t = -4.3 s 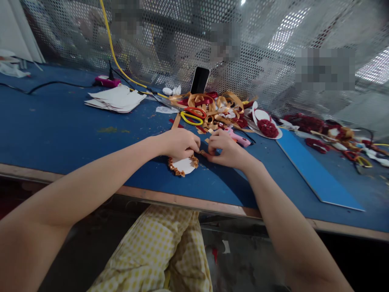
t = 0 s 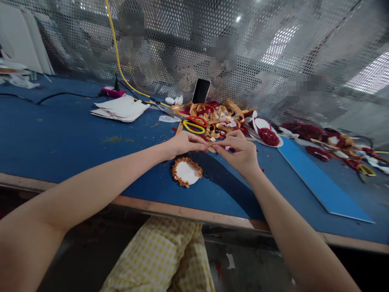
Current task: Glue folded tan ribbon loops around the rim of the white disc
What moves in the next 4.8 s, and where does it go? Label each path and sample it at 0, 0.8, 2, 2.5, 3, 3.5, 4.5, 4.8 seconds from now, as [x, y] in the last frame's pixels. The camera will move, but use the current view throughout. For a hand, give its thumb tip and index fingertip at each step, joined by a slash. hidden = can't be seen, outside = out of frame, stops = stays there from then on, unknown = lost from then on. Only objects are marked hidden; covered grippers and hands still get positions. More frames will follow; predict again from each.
left hand: [210, 149]/[209, 148] [218, 147]/[213, 142] [205, 148]/[210, 148] [213, 144]/[211, 148] [213, 149]/[208, 151] [215, 151]/[210, 152] [214, 147]/[207, 151] [215, 147]/[209, 149]

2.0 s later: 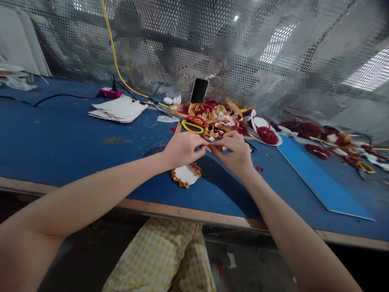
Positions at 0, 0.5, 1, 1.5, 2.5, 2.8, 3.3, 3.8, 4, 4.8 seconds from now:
folded tan ribbon loop: [208, 144] [210, 144] [209, 146] [209, 147] [209, 146] [210, 144] [209, 146] [207, 145] [206, 143] [203, 138]
left hand: [204, 147]/[208, 148] [211, 144]/[209, 147] [211, 149]/[206, 151] [213, 151]/[208, 152] [212, 147]/[206, 151] [213, 146]/[207, 149] [214, 152]/[206, 154] [210, 147]/[205, 151] [206, 143]/[203, 148] [210, 140]/[201, 145]
right hand: [210, 145]/[209, 147] [213, 145]/[212, 147] [210, 149]/[208, 147] [212, 149]/[211, 149] [211, 146]/[210, 148] [212, 145]/[211, 147] [210, 150]/[210, 150] [210, 147]/[209, 149] [218, 140]/[213, 141] [227, 135]/[222, 139]

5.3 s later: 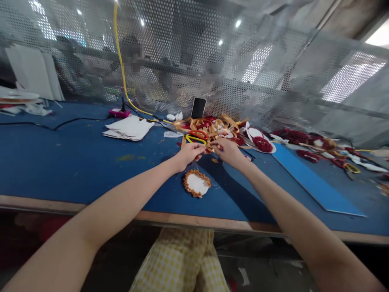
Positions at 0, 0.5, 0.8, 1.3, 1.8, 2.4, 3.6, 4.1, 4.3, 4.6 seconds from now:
scissors with red and yellow handles: [187, 135] [187, 135] [189, 130] [222, 127] [221, 148] [219, 149] [225, 144] [216, 136] [200, 137] [189, 138]
folded tan ribbon loop: [206, 146] [197, 138] [195, 137] [204, 138] [208, 147] [209, 146] [202, 138] [190, 136] [188, 134] [187, 136]
left hand: [208, 148]/[205, 151] [197, 136]/[198, 141] [195, 135]/[195, 137] [195, 137]/[195, 138] [200, 141]/[200, 139] [204, 141]/[204, 140] [203, 137]/[203, 141] [189, 136]/[190, 141] stops
right hand: [213, 146]/[208, 144] [193, 139]/[196, 138] [196, 135]/[199, 127] [216, 137]/[225, 130] [217, 157]/[228, 146] [219, 157]/[228, 148] [218, 153]/[230, 149] [221, 144]/[223, 144] [205, 140]/[205, 139] [201, 128]/[197, 127]

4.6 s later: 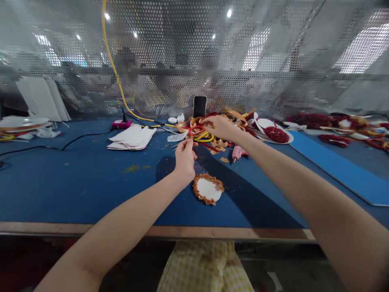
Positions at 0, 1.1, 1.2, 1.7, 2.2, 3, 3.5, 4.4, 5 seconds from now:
white disc with tan ribbon rim: [208, 189] [208, 189] [215, 189] stops
pink glue gun: [239, 152] [239, 152] [239, 152] [239, 152] [241, 151] [237, 145] [232, 149] stops
folded tan ribbon loop: [190, 139] [208, 157] [209, 158] [213, 161] [210, 155] hidden hidden hidden hidden
left hand: [191, 139]/[193, 143] [206, 158]/[207, 159] [207, 159]/[208, 161] [211, 163]/[211, 165] [206, 155]/[207, 159] [203, 154]/[197, 150] [216, 179]/[209, 178] stops
right hand: [205, 128]/[201, 128] [225, 179]/[230, 173] [226, 177]/[231, 171] [224, 178]/[231, 168] [244, 157]/[256, 158] [237, 154]/[241, 147] [233, 158]/[239, 152] stops

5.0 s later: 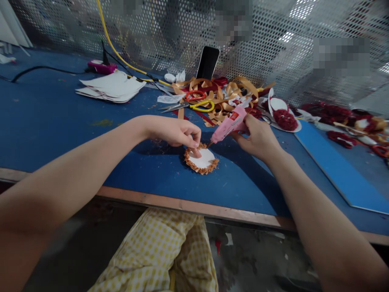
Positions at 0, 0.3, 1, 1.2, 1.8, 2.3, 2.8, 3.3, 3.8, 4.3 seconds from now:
pink glue gun: [230, 123] [229, 123] [230, 123] [231, 126] [243, 125] hidden hidden hidden [252, 131] [252, 131]
folded tan ribbon loop: hidden hidden hidden hidden [214, 131] [218, 134] [216, 133] [217, 134] [209, 145] [208, 145]
left hand: [202, 152]/[194, 150] [202, 153]/[194, 150] [202, 154]/[193, 149] [201, 154]/[193, 149] [216, 135]/[209, 140] [220, 138]/[208, 142] [218, 138]/[209, 144] [221, 137]/[213, 142] [200, 156]/[204, 143] [201, 157]/[203, 145]
right hand: [229, 133]/[235, 128] [229, 133]/[234, 128] [233, 131]/[239, 130] [234, 129]/[239, 126] [242, 127]/[243, 121] [221, 133]/[220, 134] [217, 136]/[217, 135] [220, 136]/[219, 136] [211, 146]/[211, 148] [211, 145]/[210, 148]

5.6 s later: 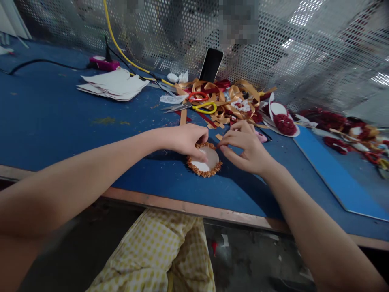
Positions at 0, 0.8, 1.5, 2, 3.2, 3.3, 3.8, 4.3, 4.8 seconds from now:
white disc with tan ribbon rim: [204, 160] [209, 156] [203, 144] [189, 148] [192, 144] [192, 144] [192, 144] hidden hidden
pink glue gun: [259, 136] [259, 136] [259, 136] hidden [247, 119] [247, 119] [252, 116] [239, 129] [238, 129]
small tan ribbon piece: [219, 136] [219, 136] [219, 136] [219, 136] [219, 136] [219, 136] [219, 136] [216, 154] [216, 154]
left hand: [207, 162]/[202, 146] [210, 158]/[206, 138] [204, 145]/[206, 131] [191, 148]/[198, 130] [196, 126]/[199, 120] [197, 126]/[201, 121] [198, 126]/[203, 130] [202, 159]/[208, 161] [204, 161]/[207, 156]
right hand: [222, 147]/[218, 151] [275, 103]/[264, 127] [246, 119]/[247, 123] unknown

